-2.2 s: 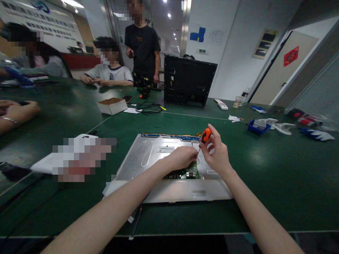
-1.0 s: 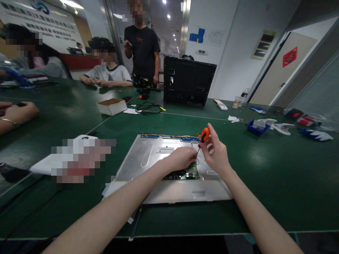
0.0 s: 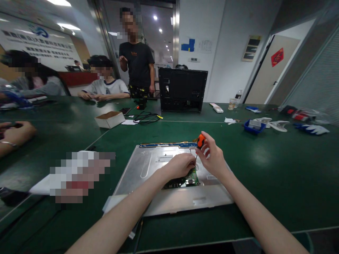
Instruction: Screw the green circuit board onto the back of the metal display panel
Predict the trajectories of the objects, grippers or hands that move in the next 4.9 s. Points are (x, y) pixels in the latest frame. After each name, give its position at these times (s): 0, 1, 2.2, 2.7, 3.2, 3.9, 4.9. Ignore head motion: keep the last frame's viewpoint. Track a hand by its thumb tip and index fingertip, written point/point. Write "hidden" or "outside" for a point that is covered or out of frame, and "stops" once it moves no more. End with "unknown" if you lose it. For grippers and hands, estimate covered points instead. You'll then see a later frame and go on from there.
left hand: (192, 166)/(193, 168) (190, 161)/(193, 162) (163, 157)/(166, 160) (194, 183)/(198, 188) stops

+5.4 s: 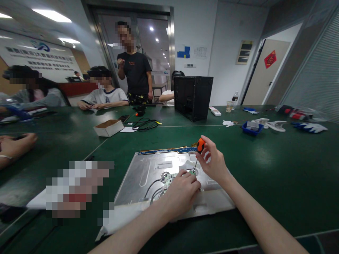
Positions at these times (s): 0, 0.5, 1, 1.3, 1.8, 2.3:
orange and black screwdriver: (200, 148) (200, 149) (200, 148) (201, 149) (206, 150) (202, 160)
right hand: (198, 153)/(201, 136) (197, 153)/(200, 137) (198, 153)/(201, 136) (198, 153)/(202, 136) (202, 154)/(206, 138) (197, 163)/(199, 149)

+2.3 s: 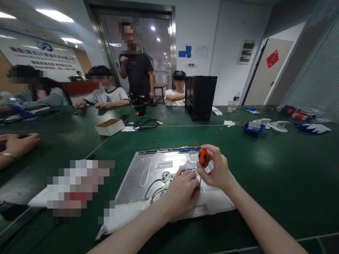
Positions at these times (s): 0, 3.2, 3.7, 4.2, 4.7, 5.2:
left hand: (196, 190)/(199, 191) (76, 185)/(92, 175) unknown
right hand: (198, 163)/(200, 149) (199, 161)/(201, 149) (198, 161)/(201, 148) (199, 160)/(201, 148) (201, 157)/(202, 143) (201, 157)/(203, 145)

